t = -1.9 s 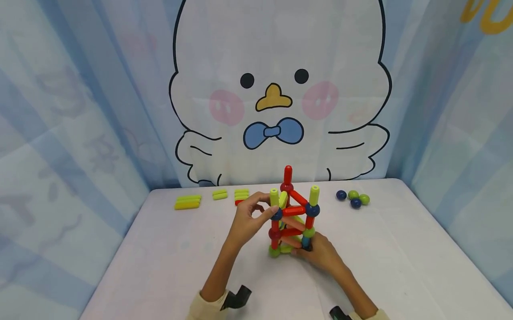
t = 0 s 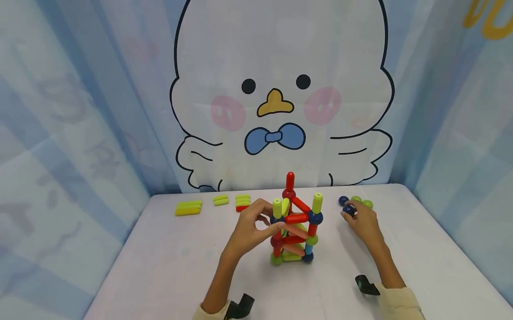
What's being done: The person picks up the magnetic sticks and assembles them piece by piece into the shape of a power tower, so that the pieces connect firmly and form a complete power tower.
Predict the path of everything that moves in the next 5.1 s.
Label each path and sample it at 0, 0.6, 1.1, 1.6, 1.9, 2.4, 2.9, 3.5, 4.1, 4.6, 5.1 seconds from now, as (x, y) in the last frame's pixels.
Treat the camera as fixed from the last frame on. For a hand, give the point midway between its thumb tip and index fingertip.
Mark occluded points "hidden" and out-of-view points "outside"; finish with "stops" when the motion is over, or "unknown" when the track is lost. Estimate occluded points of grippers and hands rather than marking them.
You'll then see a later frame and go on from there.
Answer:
dark blue magnetic ball: (349, 210) (316, 175) (298, 164) (291, 168) (290, 169) (288, 171) (284, 173) (282, 174) (278, 176) (277, 176) (272, 180)
dark blue magnetic ball: (343, 200) (343, 200) (343, 200) (343, 200) (343, 200) (343, 200) (342, 206) (335, 189) (322, 185) (317, 190) (314, 185)
right hand: (345, 208) (315, 176) (300, 166) (293, 169) (294, 168) (334, 180) (338, 206) (330, 187) (320, 186) (316, 190) (352, 176)

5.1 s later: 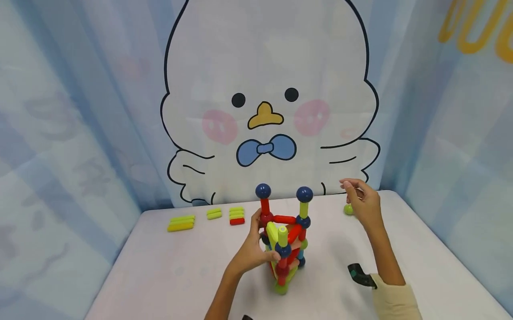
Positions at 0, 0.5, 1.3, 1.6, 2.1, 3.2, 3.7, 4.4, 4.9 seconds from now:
dark blue magnetic ball: (263, 190) (258, 198) (255, 201) (255, 203) (253, 207) stops
dark blue magnetic ball: (305, 194) (297, 188) (288, 184) (285, 183) (278, 183) stops
green magnetic ball: (349, 210) (346, 209) (325, 195) (308, 204) (302, 208) stops
long yellow magnetic stick: (180, 228) (180, 228) (180, 228) (180, 228) (180, 228) (180, 228) (182, 228) (228, 214) (257, 199)
left hand: (275, 225) (275, 224) (270, 224) (270, 224) (270, 226) (207, 219) (182, 230) (232, 214) (259, 208)
right hand: (342, 184) (343, 207) (324, 194) (310, 202) (301, 207) (289, 245) stops

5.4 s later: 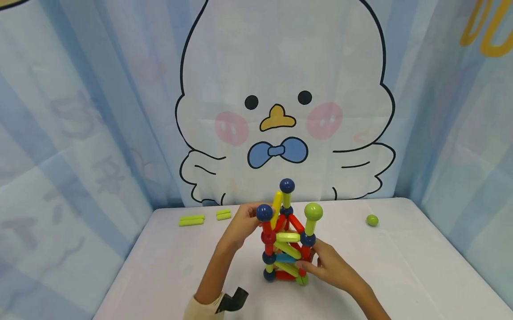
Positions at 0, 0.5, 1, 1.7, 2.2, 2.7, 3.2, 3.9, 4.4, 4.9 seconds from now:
magnetic stick tower: (287, 242) (287, 241) (287, 242) (286, 253) (285, 245) stops
dark blue magnetic ball: (265, 212) (265, 212) (265, 212) (291, 243) (309, 226) (309, 224) stops
dark blue magnetic ball: (287, 186) (287, 186) (287, 186) (267, 206) (265, 206) (264, 207) (264, 207) (264, 207) (264, 207) (262, 224)
green magnetic ball: (313, 212) (313, 212) (313, 212) (310, 206) (297, 189) (294, 189) (294, 189) (294, 189) (294, 189) (276, 193)
long yellow magnetic stick: (276, 208) (278, 209) (279, 211) (277, 232) (284, 229) (284, 228) (284, 228) (284, 228) (284, 228) (285, 236)
long lime green magnetic stick: (191, 223) (191, 223) (191, 223) (196, 226) (236, 209) (262, 197) (280, 204) (282, 207) (282, 207) (272, 212)
left hand: (276, 209) (274, 208) (220, 211) (196, 226) (238, 208) (265, 204) (277, 206) (278, 204) (223, 211) (197, 220)
right hand: (298, 251) (297, 251) (297, 250) (301, 248) (301, 235) unknown

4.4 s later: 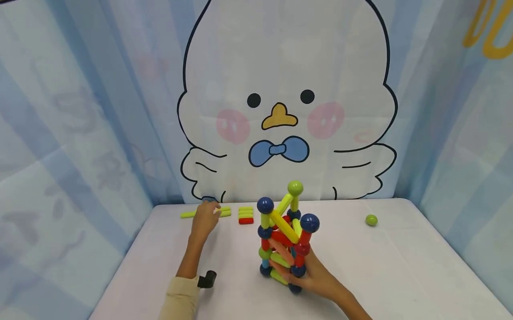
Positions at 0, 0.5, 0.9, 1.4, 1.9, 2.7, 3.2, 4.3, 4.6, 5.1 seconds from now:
dark blue magnetic ball: (309, 223) (312, 220) (312, 211) (308, 192) stops
dark blue magnetic ball: (265, 205) (263, 222) (275, 235) (298, 225) stops
green magnetic ball: (295, 188) (277, 192) (265, 199) (265, 201) (269, 199) stops
long yellow magnetic stick: (284, 227) (285, 235) (292, 237) hidden hidden hidden hidden hidden hidden hidden
long lime green magnetic stick: (283, 206) (272, 211) (268, 220) (279, 226) stops
long lime green magnetic stick: (189, 215) (189, 215) (198, 221) (239, 195) (263, 190) (286, 205) (288, 205) (293, 208) stops
short red magnetic stick: (246, 220) (246, 220) (246, 220) (246, 220) (246, 220) hidden hidden (248, 221) (253, 208) (265, 178)
left hand: (224, 209) (197, 217) (197, 222) (241, 200) (268, 203) (283, 207) (284, 208) (248, 223) (255, 210) (267, 181)
right hand: (284, 250) (286, 260) (289, 258) (298, 245) (300, 246) (302, 247) (312, 203) (306, 222) (308, 227) (307, 228)

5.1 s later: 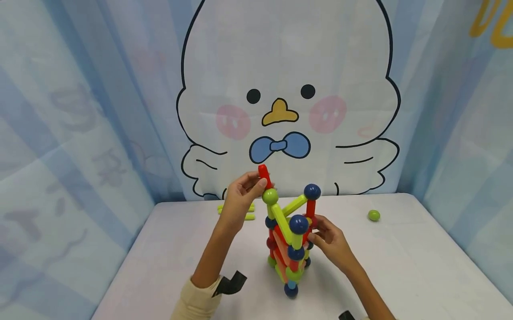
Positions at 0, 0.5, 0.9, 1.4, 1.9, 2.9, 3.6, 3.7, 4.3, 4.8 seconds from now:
magnetic stick tower: (289, 241) (290, 241) (290, 241) (290, 241) (294, 242) (301, 232) stops
dark blue magnetic ball: (312, 192) (312, 192) (312, 192) (312, 192) (318, 196) (330, 202) stops
dark blue magnetic ball: (298, 225) (298, 225) (298, 225) (298, 225) (297, 227) (285, 208) stops
green magnetic ball: (270, 196) (270, 196) (270, 196) (270, 196) (276, 196) (297, 181) stops
long lime green magnetic stick: (282, 223) (282, 223) (282, 223) (282, 223) (284, 223) (292, 199) (293, 199) (293, 199) hidden hidden
long lime green magnetic stick: (294, 205) (294, 205) (294, 205) (294, 205) (299, 208) (309, 204) stops
short red magnetic stick: (265, 176) (283, 180) (293, 190) (293, 194) (296, 196) (313, 190) stops
short lime green magnetic stick: (249, 217) (249, 217) (249, 217) (249, 217) (249, 217) (259, 192) (281, 186) (284, 186) (290, 192) (291, 188)
left hand: (267, 179) (283, 179) (292, 191) (287, 187) (257, 200) (261, 191) (282, 185) (283, 185) (287, 190) (264, 192)
right hand: (309, 225) (306, 227) (305, 228) (304, 229) (304, 243) stops

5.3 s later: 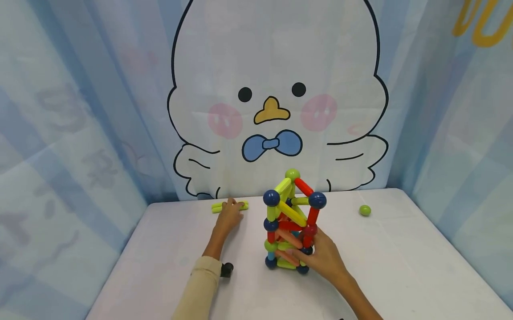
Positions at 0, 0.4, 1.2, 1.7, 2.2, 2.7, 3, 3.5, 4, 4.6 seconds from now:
short lime green magnetic stick: (244, 208) (244, 216) (260, 174) (284, 189) (295, 198) (300, 198) (298, 198) (295, 198) stops
left hand: (245, 209) (247, 217) (264, 175) (287, 188) (297, 199) (312, 199) (327, 199) (317, 197) (248, 178) (226, 210)

